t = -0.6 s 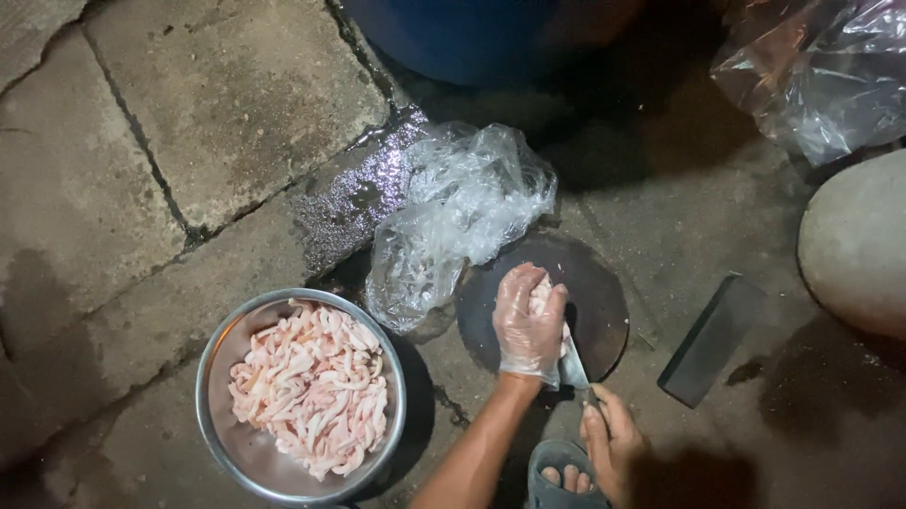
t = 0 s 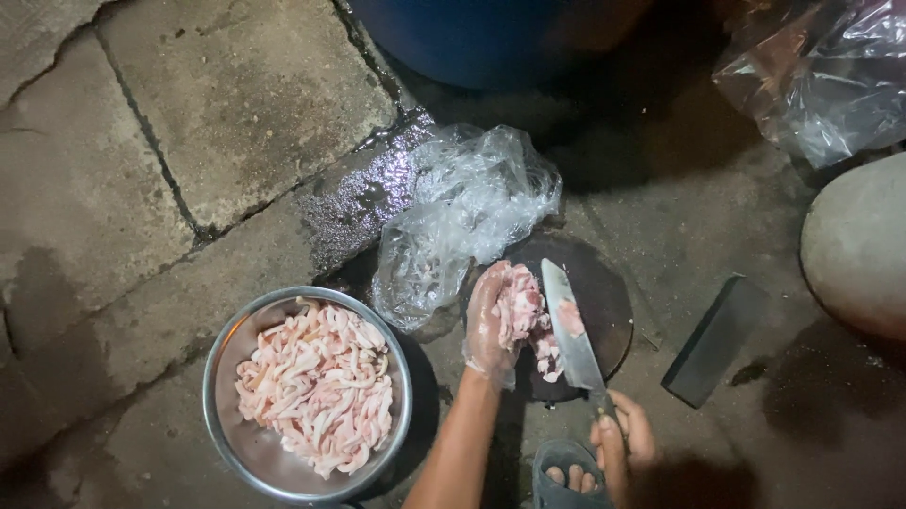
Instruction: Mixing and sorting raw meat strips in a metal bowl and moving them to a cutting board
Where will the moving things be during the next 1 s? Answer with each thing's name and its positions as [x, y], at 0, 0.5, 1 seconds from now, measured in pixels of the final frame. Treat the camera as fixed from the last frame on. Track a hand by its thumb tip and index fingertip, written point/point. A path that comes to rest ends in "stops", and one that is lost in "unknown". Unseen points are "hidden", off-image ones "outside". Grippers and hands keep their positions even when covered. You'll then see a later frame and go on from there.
kitchen knife: [579, 353] [573, 355] [539, 335]
handful of chopped raw meat: [517, 303] [488, 313] [399, 271]
left hand: [499, 276]/[507, 265] [480, 297]/[479, 267] [393, 243]/[405, 239]
right hand: [607, 420]/[603, 396] [602, 408]/[593, 388] [579, 383]/[567, 362]

